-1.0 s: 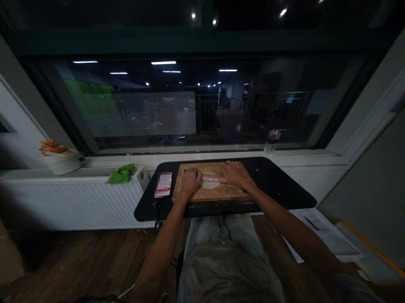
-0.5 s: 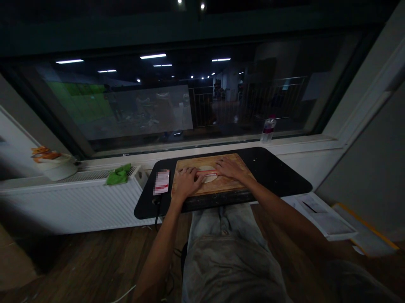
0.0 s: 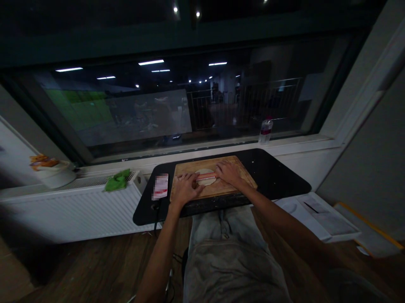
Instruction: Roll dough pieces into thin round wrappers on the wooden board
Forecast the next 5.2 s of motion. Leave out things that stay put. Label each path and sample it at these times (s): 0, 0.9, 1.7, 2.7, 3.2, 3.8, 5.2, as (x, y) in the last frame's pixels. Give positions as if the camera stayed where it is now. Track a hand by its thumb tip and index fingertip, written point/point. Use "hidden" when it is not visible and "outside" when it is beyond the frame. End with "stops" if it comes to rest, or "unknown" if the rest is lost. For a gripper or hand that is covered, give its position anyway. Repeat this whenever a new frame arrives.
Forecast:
wooden rolling pin with red and white label: (207, 176) (205, 176) (206, 175) (207, 179) (207, 182) (207, 184) (207, 179)
left hand: (203, 184)/(200, 174) (202, 181)/(199, 174) (204, 183)/(199, 174) (194, 176)/(194, 179) (194, 177)/(194, 180) (194, 178)/(194, 181) (195, 173)/(194, 170)
right hand: (216, 166)/(216, 168) (208, 182)/(205, 172) (208, 183)/(205, 171) (222, 172)/(222, 173) (223, 178)/(223, 174) (224, 183)/(222, 175) (219, 171)/(220, 174)

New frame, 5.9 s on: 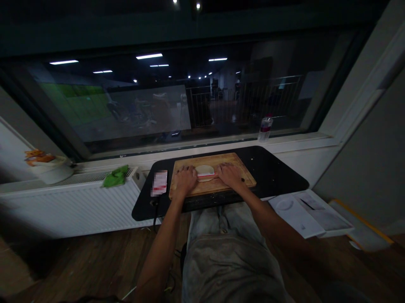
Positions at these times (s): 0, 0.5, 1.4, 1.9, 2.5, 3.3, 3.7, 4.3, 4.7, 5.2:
left hand: (193, 170)/(193, 170) (202, 176)/(197, 173) (202, 176)/(201, 172) (204, 180)/(203, 173) (200, 176)/(201, 172) (204, 179)/(204, 177) stops
right hand: (219, 167)/(220, 170) (218, 169)/(220, 171) (208, 180)/(205, 180) (207, 182)/(200, 177) (205, 180)/(199, 180) (207, 181)/(201, 178) stops

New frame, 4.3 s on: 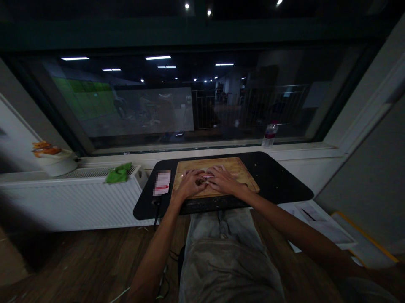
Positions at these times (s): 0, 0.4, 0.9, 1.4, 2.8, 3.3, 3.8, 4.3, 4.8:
left hand: (205, 183)/(208, 180) (205, 182)/(207, 180) (204, 183)/(206, 182) (203, 183)/(206, 182) (195, 177)/(195, 180) (195, 177)/(196, 179) (196, 178)/(196, 180) (196, 174)/(196, 171) (196, 177)/(195, 178)
right hand: (208, 183)/(203, 180) (208, 182)/(205, 179) (206, 182)/(205, 180) (210, 182)/(206, 180) (222, 171)/(224, 174) (224, 173)/(225, 176) (225, 176)/(225, 175) (222, 170)/(223, 171) (224, 171)/(224, 173)

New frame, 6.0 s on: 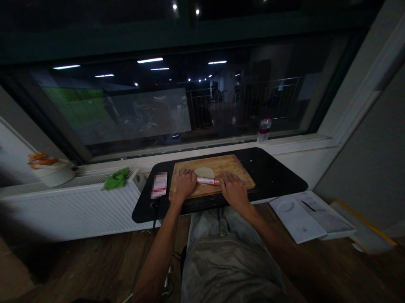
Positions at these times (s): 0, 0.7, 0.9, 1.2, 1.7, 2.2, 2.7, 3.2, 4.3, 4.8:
wooden rolling pin with red and white label: (206, 180) (205, 179) (205, 179) (205, 177) (202, 176) (201, 167) (204, 159) stops
left hand: (193, 174)/(194, 176) (193, 175)/(192, 171) (193, 178)/(192, 174) (195, 181)/(192, 177) (197, 183)/(194, 175) (190, 167)/(190, 163) (198, 171)/(196, 170) (209, 182)/(206, 171) (212, 184)/(213, 169) (209, 182)/(210, 171)
right hand: (221, 178)/(223, 172) (220, 172)/(222, 174) (219, 168)/(220, 172) (216, 165)/(217, 168) (212, 161)/(212, 165) (210, 166)/(209, 166) (213, 163)/(211, 158) stops

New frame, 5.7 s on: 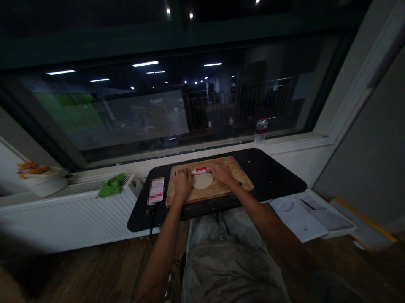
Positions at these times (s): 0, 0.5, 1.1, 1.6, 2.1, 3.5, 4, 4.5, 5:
wooden rolling pin with red and white label: (199, 171) (200, 172) (201, 176) (203, 180) (203, 182) (200, 177) (201, 179) (201, 183) (202, 183)
left hand: (189, 171)/(190, 172) (189, 170)/(190, 174) (191, 175)/(191, 179) (193, 179)/(194, 181) (194, 182)/(196, 180) (185, 174)/(187, 175) (184, 178)/(187, 179) (184, 181)/(188, 182) (185, 182)/(188, 182)
right hand: (210, 165)/(209, 168) (211, 166)/(211, 169) (216, 170)/(216, 173) (220, 173)/(218, 174) (219, 174)/(217, 174) (216, 163)/(217, 169) (218, 169)/(219, 172) (222, 173)/(223, 176) (223, 175)/(223, 177)

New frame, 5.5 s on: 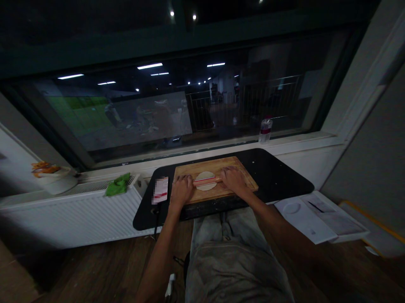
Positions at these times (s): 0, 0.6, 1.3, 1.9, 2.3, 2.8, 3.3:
wooden rolling pin with red and white label: (205, 180) (205, 179) (207, 184) (207, 186) (208, 188) (207, 184) (206, 179)
right hand: (223, 170)/(223, 173) (220, 169)/(222, 172) (224, 179)/(223, 180) (224, 183)/(222, 179) (225, 185)/(221, 179) (223, 177)/(222, 174) (220, 169)/(222, 172)

